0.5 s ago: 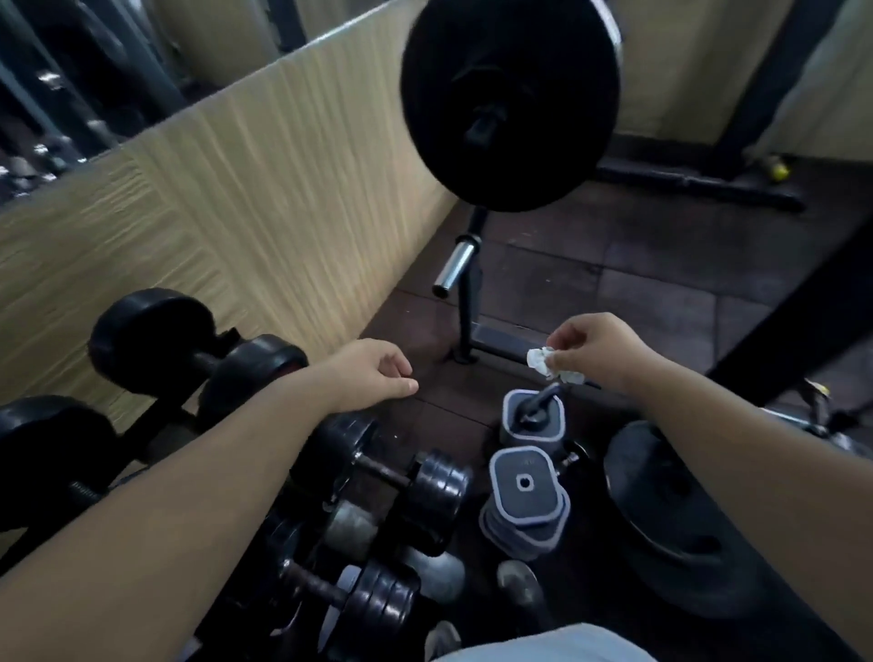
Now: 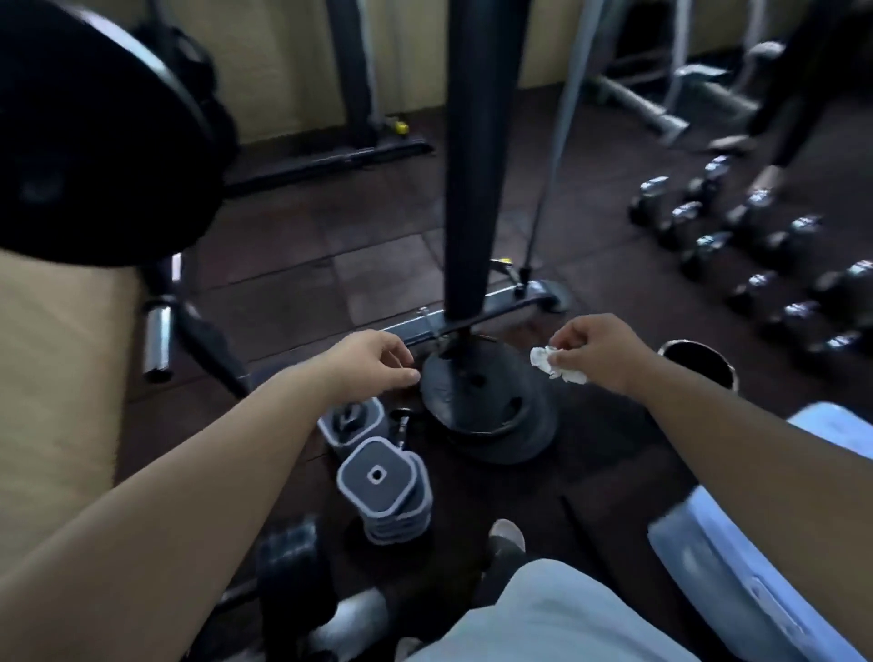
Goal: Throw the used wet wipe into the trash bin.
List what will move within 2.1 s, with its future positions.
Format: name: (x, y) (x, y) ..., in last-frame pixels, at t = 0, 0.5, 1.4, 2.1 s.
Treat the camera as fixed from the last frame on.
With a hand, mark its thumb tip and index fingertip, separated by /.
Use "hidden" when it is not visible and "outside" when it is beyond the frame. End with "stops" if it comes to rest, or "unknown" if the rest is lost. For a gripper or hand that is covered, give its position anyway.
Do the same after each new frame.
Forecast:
crumpled white wet wipe: (550, 363) (737, 378) (847, 352) (795, 329)
left hand: (417, 378)/(410, 370) (609, 329)/(602, 321) (761, 290)/(755, 286) (747, 288)/(742, 287)
right hand: (549, 363)/(553, 355) (740, 374)/(742, 370) (858, 354)/(858, 354) (804, 334)/(806, 328)

